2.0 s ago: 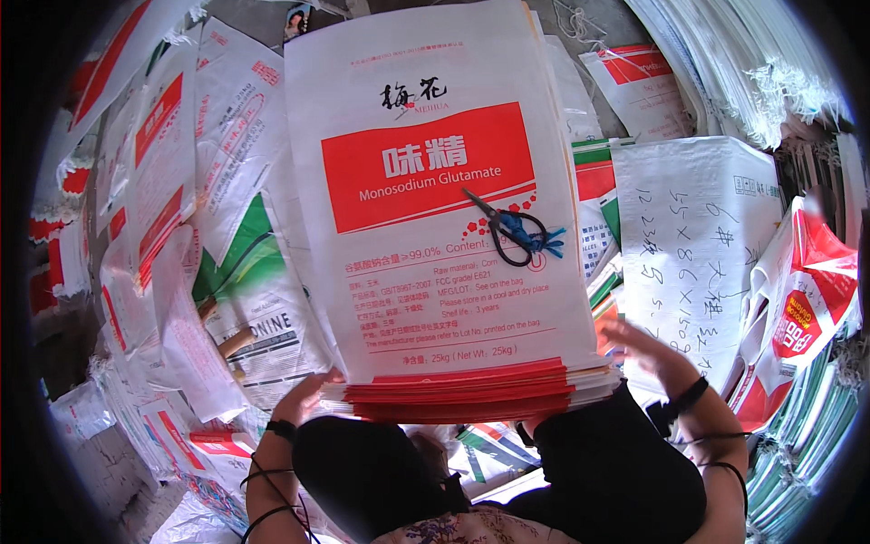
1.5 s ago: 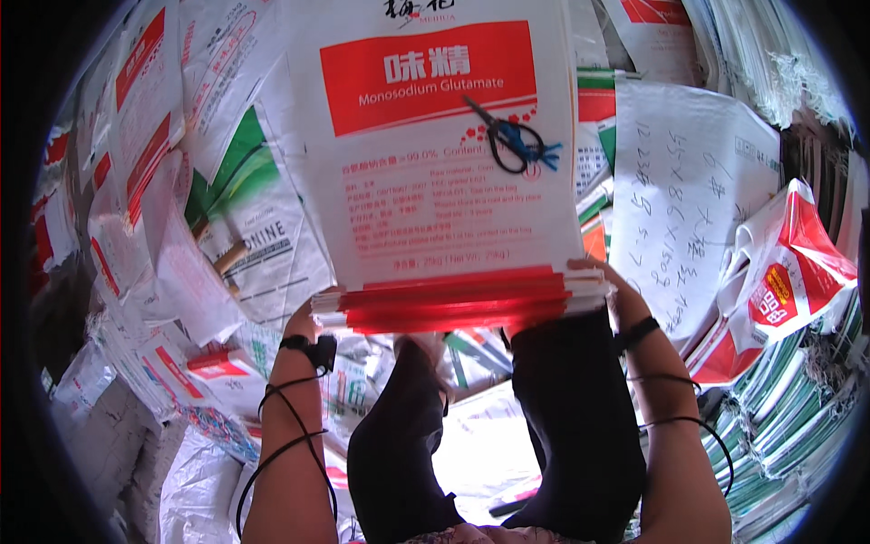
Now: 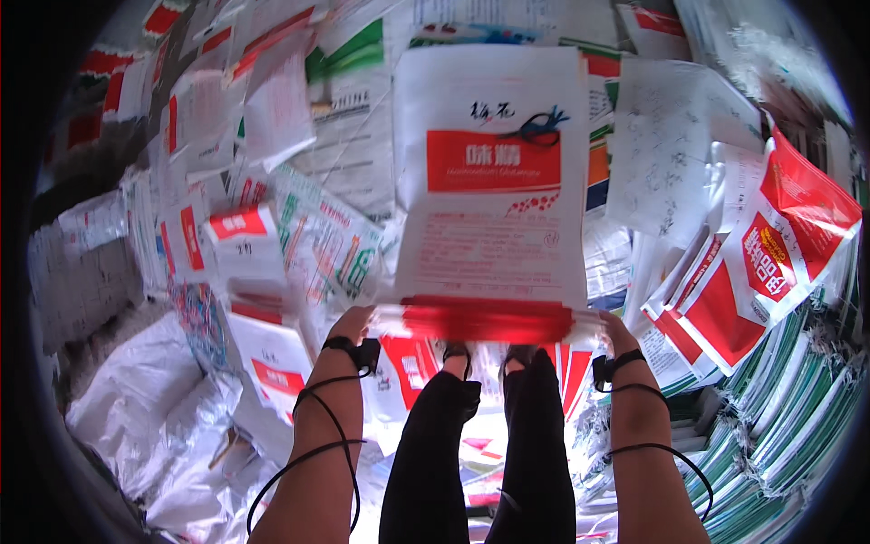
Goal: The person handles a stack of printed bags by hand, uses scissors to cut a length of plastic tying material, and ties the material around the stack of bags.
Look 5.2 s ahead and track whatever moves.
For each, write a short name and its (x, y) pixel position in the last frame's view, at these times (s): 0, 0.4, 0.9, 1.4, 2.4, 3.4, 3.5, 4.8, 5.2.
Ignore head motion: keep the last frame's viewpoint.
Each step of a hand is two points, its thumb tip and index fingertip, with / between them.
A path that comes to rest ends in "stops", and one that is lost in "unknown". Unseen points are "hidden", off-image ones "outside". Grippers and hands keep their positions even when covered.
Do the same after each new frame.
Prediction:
stack of red and white MSG bags: (489, 201) (513, 153) stops
white plastic tying strip: hidden hidden hidden hidden (279, 210) outside (157, 37) hidden hidden
left hand: (375, 308)/(374, 319) (445, 341)/(442, 346) (464, 454)/(461, 419) (361, 368)/(370, 361) (256, 223)/(266, 221) (190, 52)/(215, 53) (169, 18)/(194, 13) unknown
right hand: (594, 313)/(587, 313) (580, 355)/(579, 349) (596, 368)/(587, 356) (554, 306)/(550, 302) (442, 78)/(445, 81) (202, 29)/(208, 29) (132, 60)/(143, 52) unknown

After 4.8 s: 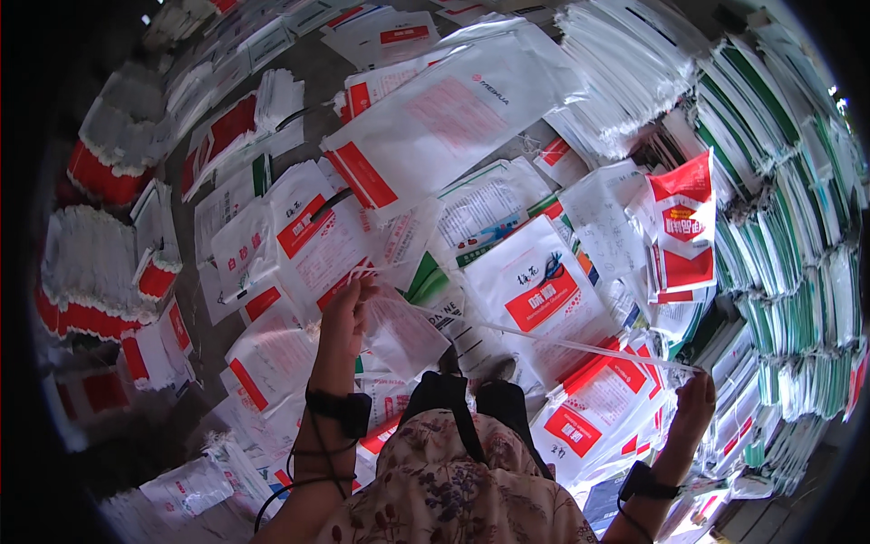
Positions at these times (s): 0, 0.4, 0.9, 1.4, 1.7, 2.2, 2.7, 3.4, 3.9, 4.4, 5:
white plastic tying strip: (523, 335) (598, 372) (661, 411) (686, 404) (691, 405) (688, 402) (697, 390) (686, 411) (678, 415) (681, 410) (686, 418)
left hand: (355, 279)/(369, 281) (422, 309)/(402, 326) (657, 426)/(659, 406) (674, 418)/(667, 413) (685, 416)/(677, 408) (698, 402)/(693, 392) (692, 398)/(690, 384) (682, 413)/(677, 405) (686, 397)/(679, 402) (678, 418)/(676, 411) (676, 416)/(671, 415)
right hand: (707, 373)/(695, 376) (744, 429)/(736, 424) (676, 423)/(675, 417) (691, 424)/(689, 408) (695, 416)/(689, 413) (682, 415)/(675, 411) (683, 417)/(680, 413) (689, 421)/(689, 418) (692, 419)/(686, 416) (690, 417)/(683, 414) (700, 428)/(703, 410)

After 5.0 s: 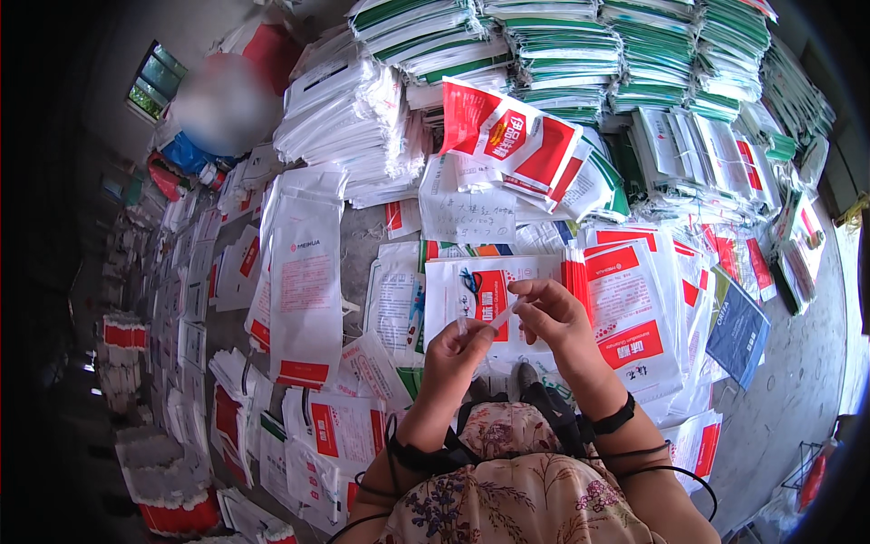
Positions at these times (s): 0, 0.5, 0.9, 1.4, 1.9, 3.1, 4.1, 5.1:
left hand: (488, 330)/(493, 330) (485, 334)/(489, 332) (497, 335)/(495, 331) (484, 339)/(485, 337) (491, 339)/(490, 337) (487, 335)/(488, 332) (496, 335)/(503, 333) (500, 312)/(519, 308)
right hand: (523, 310)/(515, 292) (517, 317)/(511, 305) (506, 319)/(506, 317) (538, 476)/(521, 475) (520, 324)/(523, 316) (537, 306)/(513, 309) (520, 310)/(516, 310) (521, 310)/(525, 271)

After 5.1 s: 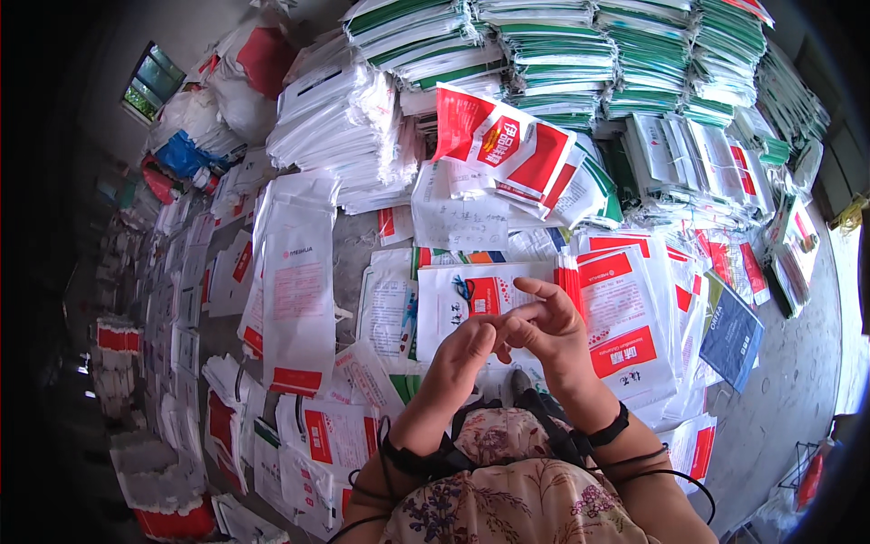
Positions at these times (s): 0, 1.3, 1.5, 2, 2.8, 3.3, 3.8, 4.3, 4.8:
white plastic tying strip: (499, 322) (488, 331) (487, 340) (490, 332) (499, 352) (508, 341) (499, 344) stops
left hand: (493, 328)/(512, 323) (463, 329)/(477, 330) (477, 333)/(489, 329) (486, 342)/(490, 340) (491, 348)/(499, 351) (500, 348)/(502, 330) (492, 346)/(499, 348) (487, 340)/(493, 336) (491, 346)/(494, 348)
right hand: (515, 325)/(518, 286) (511, 330)/(514, 326) (498, 358)/(491, 356) (504, 341)/(498, 332) (519, 367)/(516, 353) (518, 352)/(519, 343) (512, 347)/(512, 335) stops

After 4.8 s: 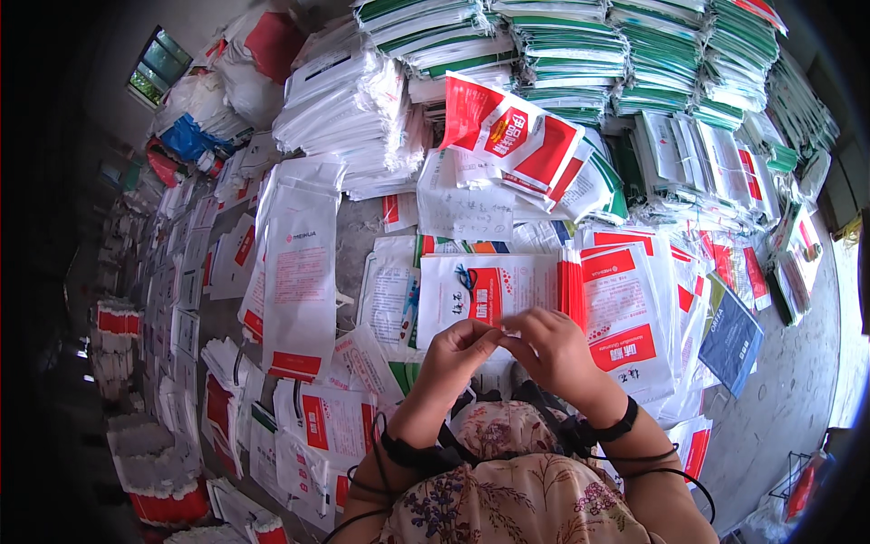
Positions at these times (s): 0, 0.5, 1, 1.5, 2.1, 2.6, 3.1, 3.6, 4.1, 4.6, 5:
white plastic tying strip: (503, 332) (487, 312) (474, 340) (514, 303) (467, 337) (411, 301) (351, 324) (389, 332) (420, 337) (439, 333) (434, 335)
left hand: (495, 335)/(498, 337) (453, 316)/(455, 323) (425, 294)/(435, 298) (409, 338)/(408, 346) (298, 352)/(296, 352) (291, 309)/(303, 317) (335, 293)/(349, 296) (382, 335)/(390, 330) (413, 333)/(414, 333) (429, 328)/(432, 329) (424, 321)/(425, 320)
right hand: (513, 336)/(517, 324) (535, 326)/(533, 316) (491, 350)/(488, 353) (645, 259)/(637, 274) (758, 260)/(752, 250) (708, 273)/(712, 272) (364, 354)/(364, 341) (390, 347)/(395, 344) (423, 342)/(429, 343) (445, 321)/(446, 334) (444, 343)/(449, 343)

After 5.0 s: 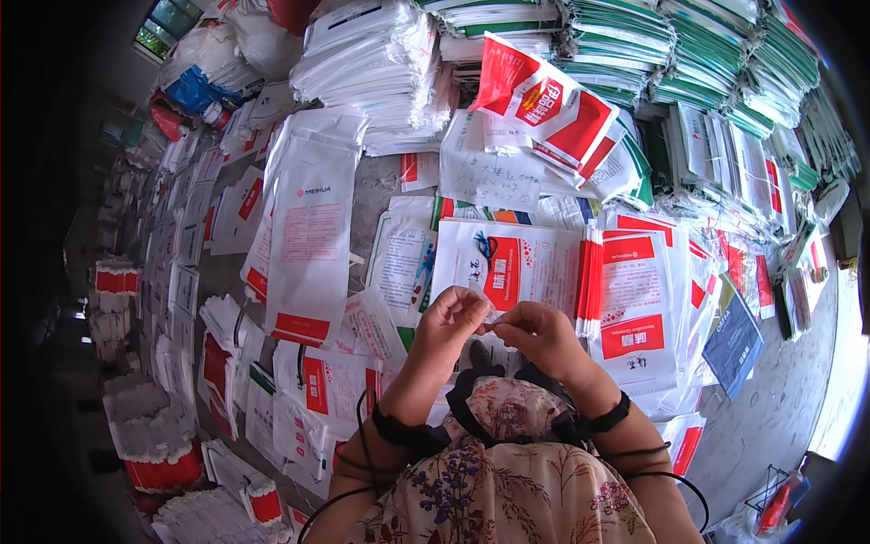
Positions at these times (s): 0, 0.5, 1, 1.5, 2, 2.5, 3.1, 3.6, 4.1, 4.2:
white plastic tying strip: (489, 320) (477, 322) (469, 326) (607, 197) (614, 208) (554, 118) (463, 249) (470, 254) stops
left hand: (482, 305)/(481, 303) (469, 297)/(473, 296) (424, 313)/(427, 308) (392, 147)/(394, 148) (464, 86)/(454, 92) (483, 11)/(492, 18) (472, 238)/(473, 256) (478, 201)/(479, 206) stops
right hand: (500, 329)/(502, 328) (484, 336)/(490, 335) (519, 346)/(514, 334) (772, 304)/(762, 299) (738, 380)/(730, 374) (564, 322)/(556, 320) (468, 247)/(469, 253) (469, 304)/(473, 306) (466, 303)/(471, 309) (472, 297)/(475, 301)

